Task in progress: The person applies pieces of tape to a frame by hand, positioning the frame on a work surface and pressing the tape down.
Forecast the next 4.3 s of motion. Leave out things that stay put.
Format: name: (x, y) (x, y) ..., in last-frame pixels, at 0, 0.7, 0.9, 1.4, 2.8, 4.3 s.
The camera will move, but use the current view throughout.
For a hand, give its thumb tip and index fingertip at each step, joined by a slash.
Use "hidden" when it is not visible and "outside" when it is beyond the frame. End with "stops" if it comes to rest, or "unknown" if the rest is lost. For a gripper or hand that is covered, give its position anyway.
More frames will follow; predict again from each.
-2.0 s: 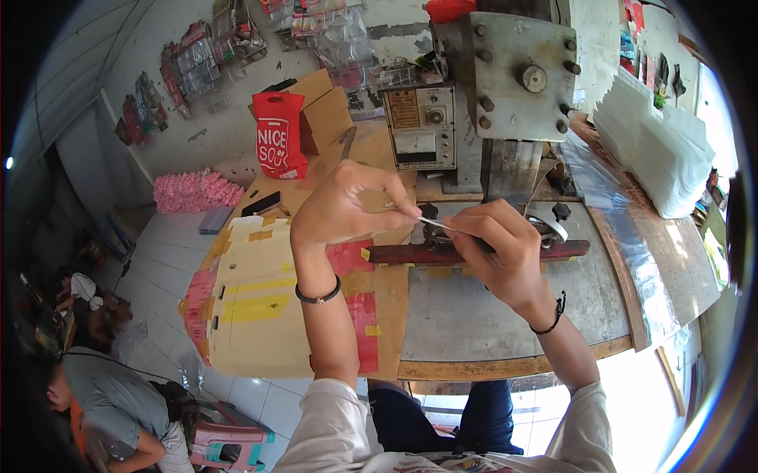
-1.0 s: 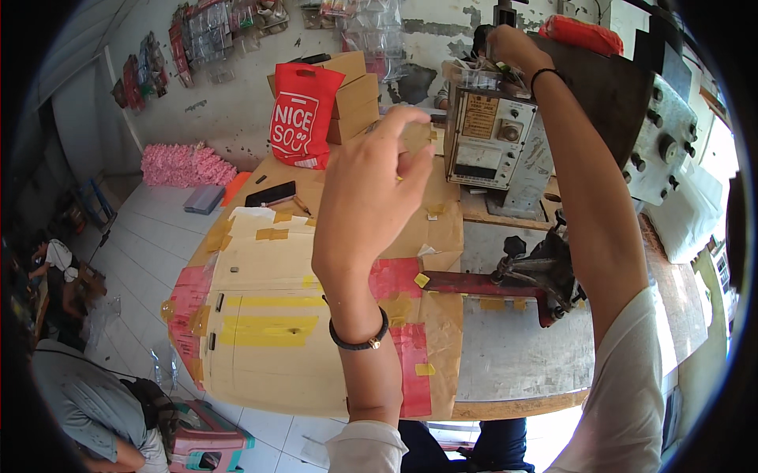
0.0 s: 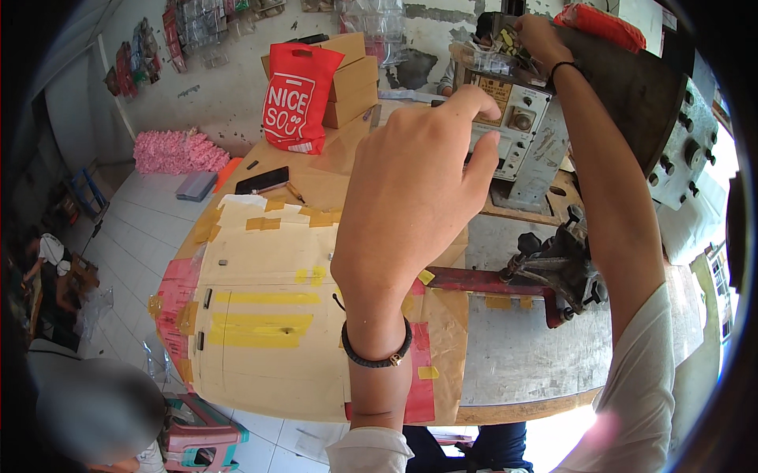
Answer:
left hand: (485, 138)/(477, 125) (487, 139)/(480, 132) (493, 143)/(490, 124) (494, 143)/(488, 133) (500, 137)/(500, 128) (475, 93)/(429, 56)
right hand: (519, 31)/(518, 27) (533, 45)/(533, 47) (531, 48)/(531, 49) (538, 59)/(533, 46) (554, 80)/(550, 64) (494, 79)/(483, 36)

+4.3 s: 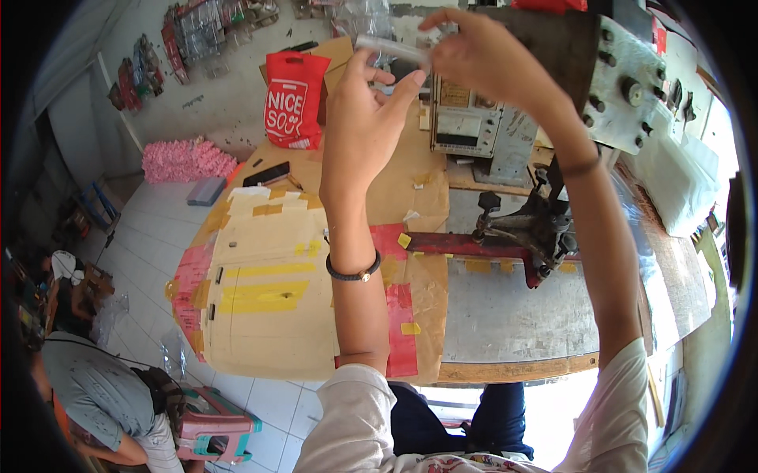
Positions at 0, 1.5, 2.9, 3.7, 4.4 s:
short thin metal bars: (393, 48) (584, 308) (580, 298) (581, 296) (582, 305)
left hand: (414, 77)/(382, 54) (447, 321)/(437, 276) (449, 268)/(437, 242) (456, 262)/(446, 244) (450, 256)/(458, 247)
right hand: (438, 64)/(425, 31) (593, 311)/(591, 305) (589, 304)/(588, 295) (589, 303)/(588, 295) (592, 309)/(591, 304)

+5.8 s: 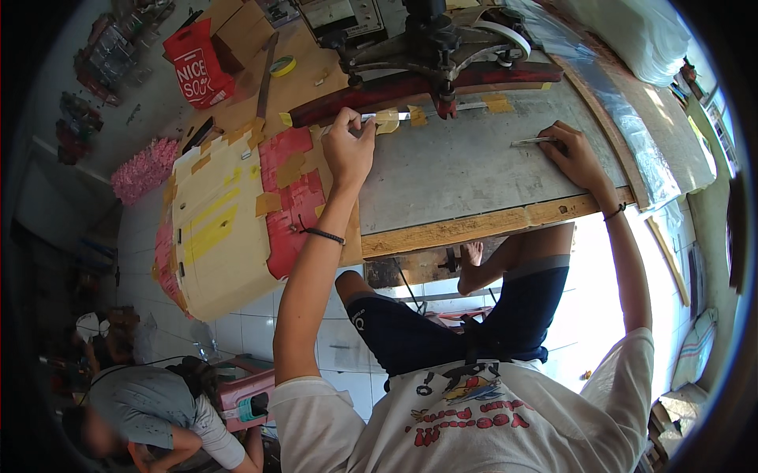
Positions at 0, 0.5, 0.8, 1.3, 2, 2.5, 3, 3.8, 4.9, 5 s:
long metal strip with tape tabs: (426, 112) (434, 106) (452, 110) (465, 122) (492, 133) (506, 140) (471, 180) (458, 146) (455, 117) (456, 117)
short thin metal bars: (534, 141) (538, 140) (537, 140) (539, 141) (542, 137) (545, 135) (577, 191) stops
left hand: (370, 117)/(355, 129) (371, 114)/(355, 131) (385, 126)/(370, 142) (406, 158)/(380, 185) (445, 181)/(422, 209) (449, 190)/(422, 223) (379, 183)/(362, 200) (372, 164)/(362, 153) (380, 129)/(368, 132) (380, 130)/(370, 129)

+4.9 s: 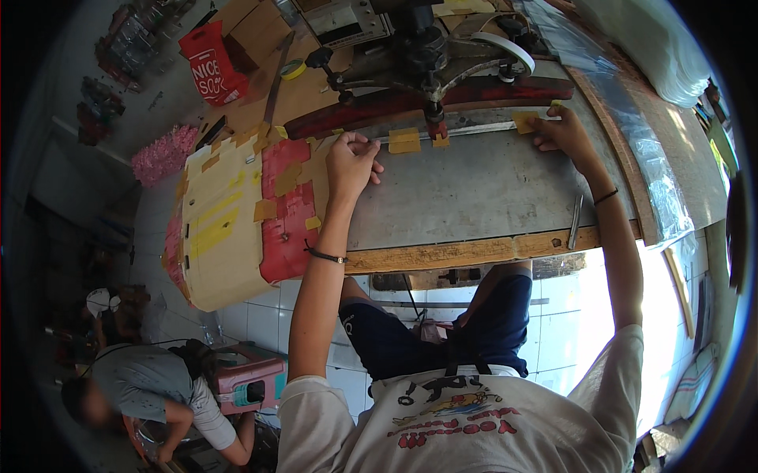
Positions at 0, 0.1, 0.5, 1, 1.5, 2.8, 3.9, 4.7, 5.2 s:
left hand: (378, 141)/(366, 143) (377, 142)/(369, 141) (379, 143)/(377, 137) (378, 143)/(372, 140) (382, 142)/(376, 137) (376, 142)/(369, 142) (388, 165)/(380, 146) (394, 164)/(390, 143) (392, 164)/(387, 142)
right hand: (529, 121)/(543, 116) (533, 118)/(543, 114) (531, 128)/(532, 123) (542, 130)/(537, 120) (554, 133)/(548, 122) stops

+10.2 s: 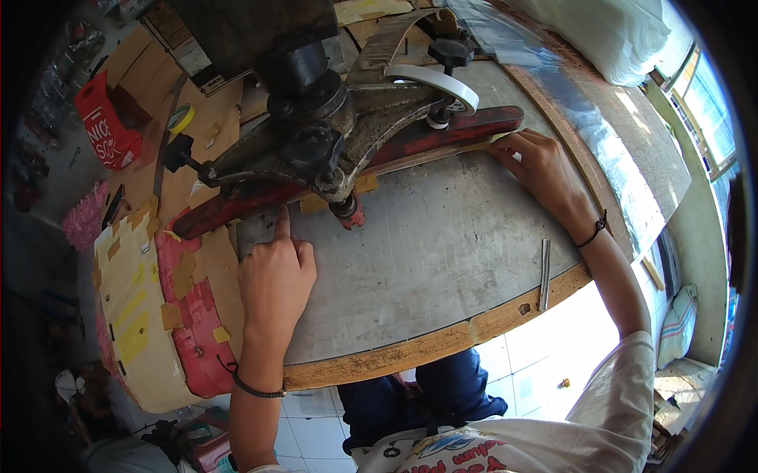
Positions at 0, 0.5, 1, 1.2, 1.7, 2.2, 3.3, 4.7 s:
left hand: (295, 243)/(281, 210) (299, 242)/(285, 208) (300, 243)/(286, 208) (297, 244)/(286, 208) (293, 244)/(288, 206) (292, 243)/(289, 205) (468, 218)/(451, 167) (471, 218)/(449, 166)

